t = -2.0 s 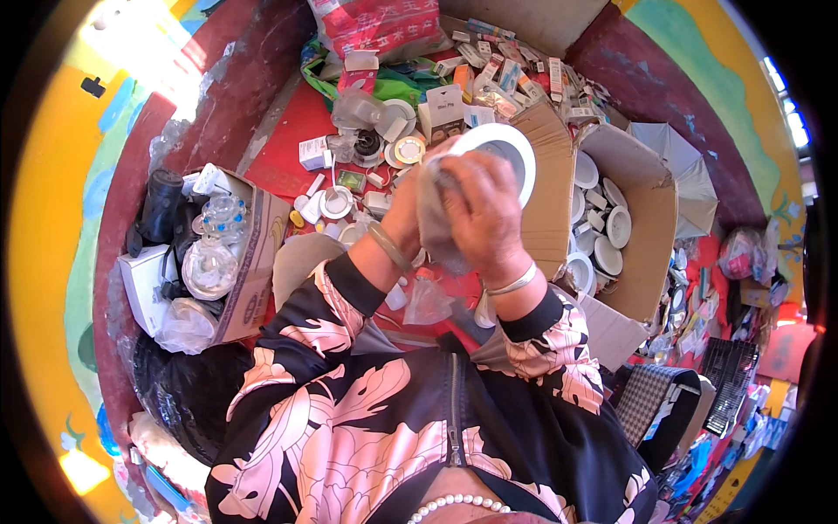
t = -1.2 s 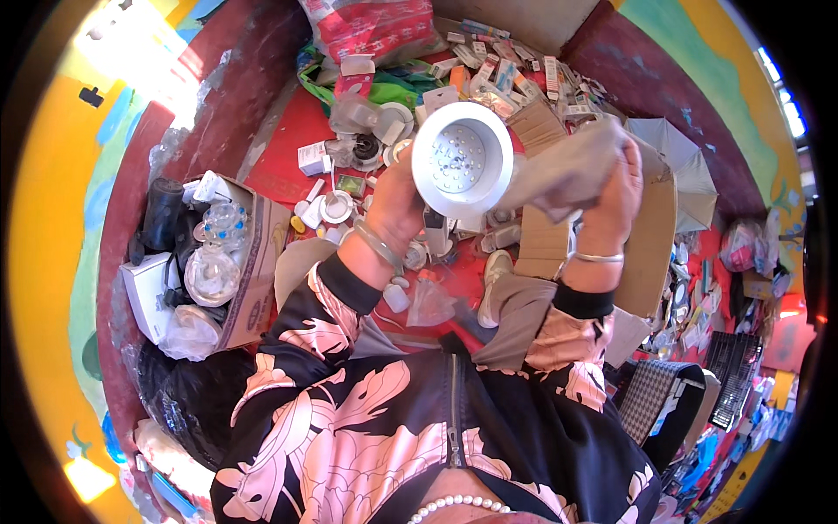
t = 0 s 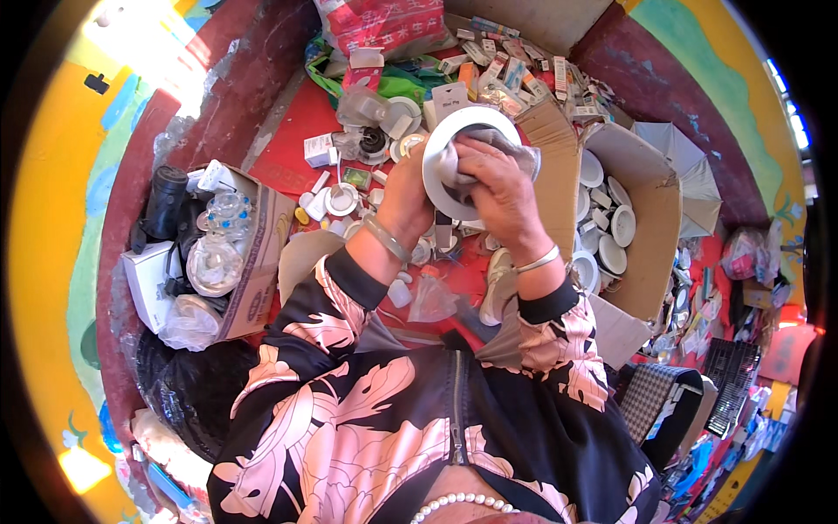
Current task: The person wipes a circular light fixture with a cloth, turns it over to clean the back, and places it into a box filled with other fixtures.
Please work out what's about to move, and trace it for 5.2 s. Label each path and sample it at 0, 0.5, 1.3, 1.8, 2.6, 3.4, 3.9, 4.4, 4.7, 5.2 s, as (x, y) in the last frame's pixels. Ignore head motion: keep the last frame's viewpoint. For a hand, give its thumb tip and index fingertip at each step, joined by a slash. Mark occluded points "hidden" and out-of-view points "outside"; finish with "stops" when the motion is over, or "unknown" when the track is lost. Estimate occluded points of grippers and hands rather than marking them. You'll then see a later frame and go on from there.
round white LED light fixture: (469, 160) (466, 157) (465, 158) (455, 165) (460, 177) (474, 186) (477, 233) (477, 201) (460, 177) (460, 174)
grey-beige cloth: (487, 155) (565, 156) (460, 224) (448, 233) (580, 173) (501, 188) (470, 184) (497, 185) (550, 198) (519, 181)
left hand: (426, 142)/(447, 139) (431, 138)/(449, 133) (437, 133)/(457, 132) (422, 131)/(445, 132) (438, 158)/(451, 161) (453, 158)/(466, 161) (473, 195)/(479, 191) (460, 163)/(473, 169) (431, 153)/(453, 155) (435, 153)/(455, 157)
right hand: (481, 181)/(462, 160) (582, 166)/(579, 140) (482, 172)/(467, 165) (467, 204)/(452, 196) (606, 162)/(602, 152) (504, 177)/(518, 154) (479, 205)/(471, 195) (511, 179)/(507, 157) (570, 178)/(570, 156) (526, 162)/(528, 146)

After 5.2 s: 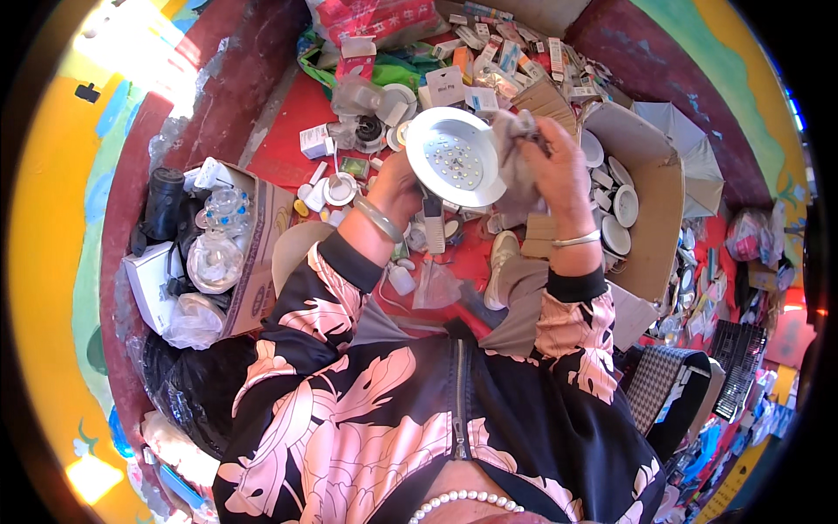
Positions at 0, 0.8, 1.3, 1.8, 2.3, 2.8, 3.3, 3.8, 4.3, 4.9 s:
round white LED light fixture: (456, 156) (468, 175) (471, 188) (471, 176) (446, 150) (446, 147) (448, 138) (421, 132) (422, 131) (438, 136)
grey-beige cloth: (516, 160) (495, 151) (508, 178) (534, 172) (564, 153) (512, 144) (438, 234) (562, 171) (524, 151) (433, 186)
left hand: (429, 135)/(450, 139) (442, 146)/(459, 154) (458, 160)/(470, 164) (444, 148)/(462, 149) (393, 113)/(418, 110) (401, 106)/(431, 101) (410, 109)/(426, 98) (369, 115)/(395, 101) (371, 99)/(397, 90) (390, 102)/(413, 94)
right hand: (523, 141)/(524, 125) (489, 156)/(506, 148) (493, 157)/(517, 152) (542, 152)/(533, 127) (598, 156)/(602, 109) (474, 185)/(469, 168) (455, 176)/(443, 170) (593, 137)/(586, 120) (545, 155)/(549, 126) (442, 201)/(431, 169)

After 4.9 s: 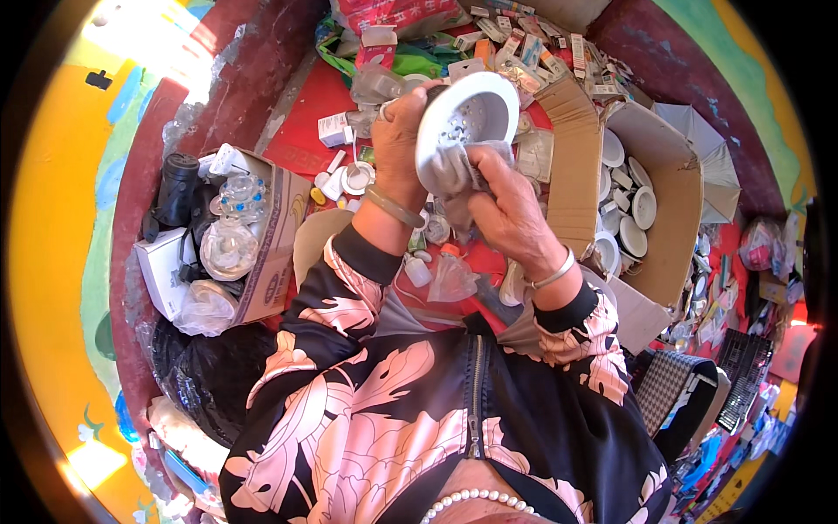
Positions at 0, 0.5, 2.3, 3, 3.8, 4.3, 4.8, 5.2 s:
round white LED light fixture: (465, 128) (447, 128) (478, 147) (449, 128) (425, 110) (450, 119) (474, 128) (491, 145)
grey-beige cloth: (460, 179) (489, 118) (486, 157) (584, 140) (514, 173) (451, 149) (502, 154) (519, 184)
left hand: (417, 92)/(440, 85) (398, 92)/(421, 84) (463, 131)/(476, 115) (408, 112)/(432, 102) (377, 100)/(399, 83) (443, 120)/(440, 106) (484, 126)/(471, 103) (507, 167)/(513, 140)
right hand: (468, 196)/(458, 162) (487, 176)/(466, 147) (483, 148)/(495, 104) (643, 130)/(618, 107) (537, 133)/(524, 125) (451, 194)/(431, 176) (517, 137)/(515, 118) (530, 132)/(516, 121)

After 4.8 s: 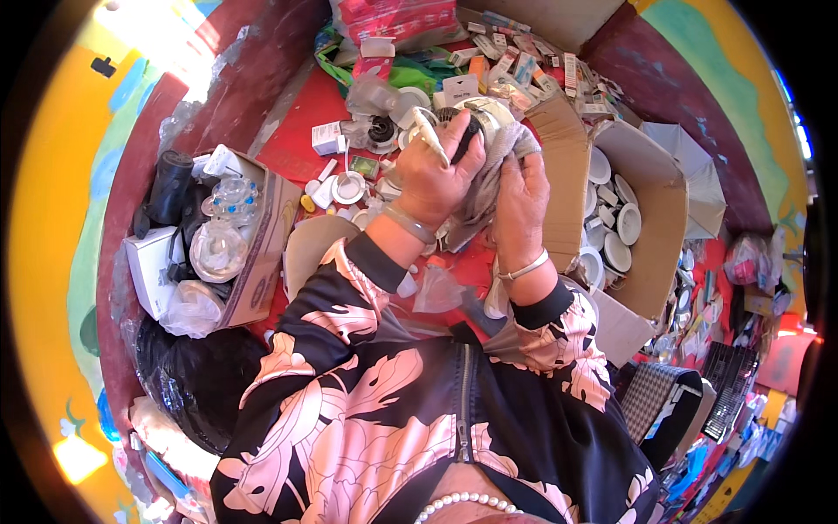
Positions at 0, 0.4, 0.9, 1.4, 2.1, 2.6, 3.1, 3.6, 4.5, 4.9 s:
round white LED light fixture: (467, 141) (483, 158) (488, 156) (481, 157) (485, 158) (490, 167) (486, 150) (494, 156) (569, 123) (567, 124)
grey-beige cloth: (492, 168) (508, 197) (497, 193) (486, 186) (492, 183) (503, 184) (497, 181) (509, 195) (580, 179) (582, 182)
left hand: (477, 140)/(465, 117) (497, 180)/(505, 154) (492, 170)/(498, 147) (479, 151)/(472, 132) (477, 147)/(469, 128) (491, 162)/(489, 143) (479, 136)/(468, 119) (503, 178)/(514, 155) (499, 172)/(495, 145) (514, 189)/(514, 166)
right hand: (508, 152)/(506, 133) (521, 147)/(507, 136) (513, 157)/(508, 150) (487, 175)/(495, 160) (483, 181)/(494, 158) (518, 162)/(507, 153) (490, 179)/(487, 158) (529, 153)/(516, 147) (616, 155)/(600, 131) (615, 156)/(599, 130)

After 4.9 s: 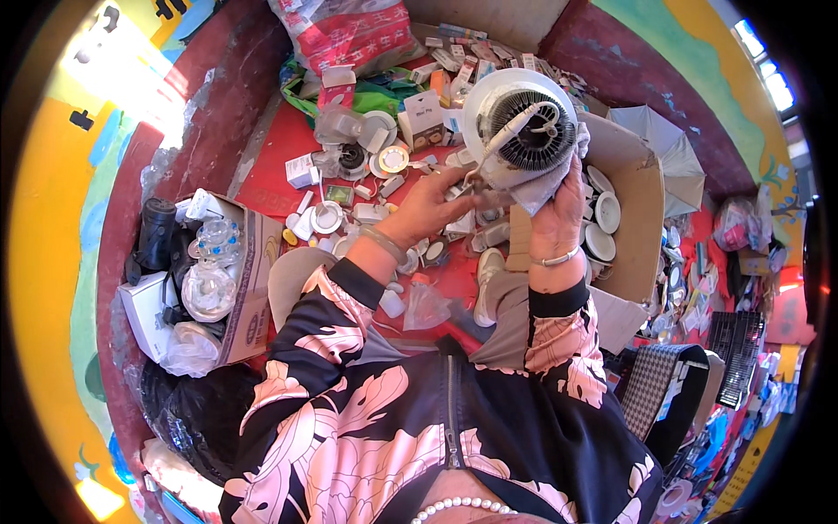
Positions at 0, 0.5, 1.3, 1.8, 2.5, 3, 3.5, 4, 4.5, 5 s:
round white LED light fixture: (520, 126) (474, 135) (433, 125) (438, 145) (463, 189) (470, 217) (463, 228) (462, 195) (471, 221) (466, 169)
grey-beige cloth: (543, 181) (499, 189) (521, 174) (569, 162) (522, 208) (514, 203) (472, 204) (523, 204) (500, 207) (555, 151)
left hand: (475, 198)/(475, 176) (438, 162)/(453, 137) (383, 141)/(408, 134) (376, 145)/(421, 143) (408, 168)/(433, 167) (433, 201)/(452, 207) (454, 217)/(465, 217) (409, 170)/(436, 171) (441, 204)/(455, 211) (439, 176)/(450, 174)
right hand: (573, 149)/(553, 126) (529, 151)/(511, 135) (563, 142)/(541, 132) (615, 156)/(596, 134) (521, 184)/(506, 169) (511, 203)/(495, 189) (482, 211)/(479, 208) (528, 185)/(505, 167) (499, 197)/(485, 194) (591, 139)/(579, 126)

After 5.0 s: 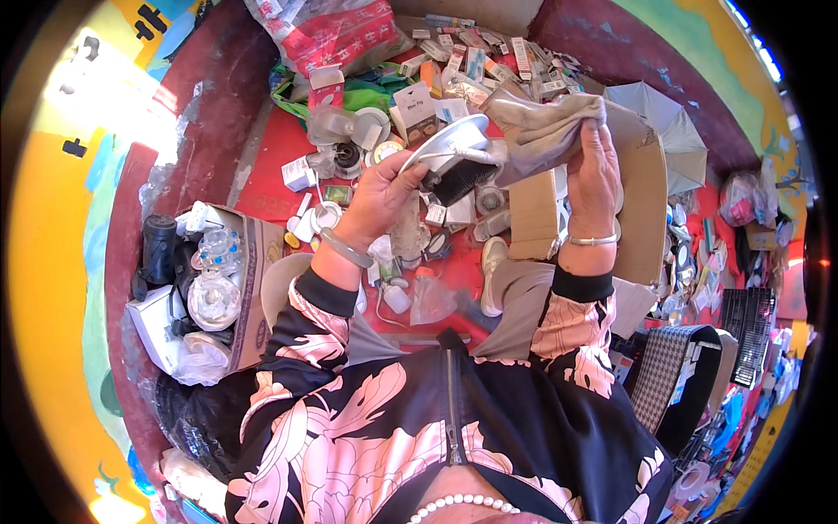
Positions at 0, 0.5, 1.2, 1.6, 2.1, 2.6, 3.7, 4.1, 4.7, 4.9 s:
round white LED light fixture: (453, 160) (447, 147) (417, 148) (431, 148) (408, 132) (404, 126) (443, 157) (465, 210) (394, 126) (383, 120)
grey-beige cloth: (545, 134) (462, 138) (571, 155) (480, 125) (549, 152) (491, 182) (485, 228) (527, 216) (599, 180) (577, 198)
left hand: (426, 170)/(438, 166) (422, 167)/(429, 157) (352, 148)/(385, 131) (368, 147)/(411, 133) (347, 141)/(384, 127) (343, 138)/(381, 124) (382, 154)/(414, 142) (424, 199)/(444, 192) (336, 140)/(377, 129) (329, 137)/(369, 129)
right hand: (581, 119)/(569, 105) (456, 177)/(455, 157) (622, 135)/(604, 109) (499, 155)/(484, 126) (606, 153)/(589, 129) (520, 185)/(526, 182) (502, 172)/(505, 175) (524, 157)/(524, 166) (633, 144)/(627, 139) (589, 142)/(582, 142)

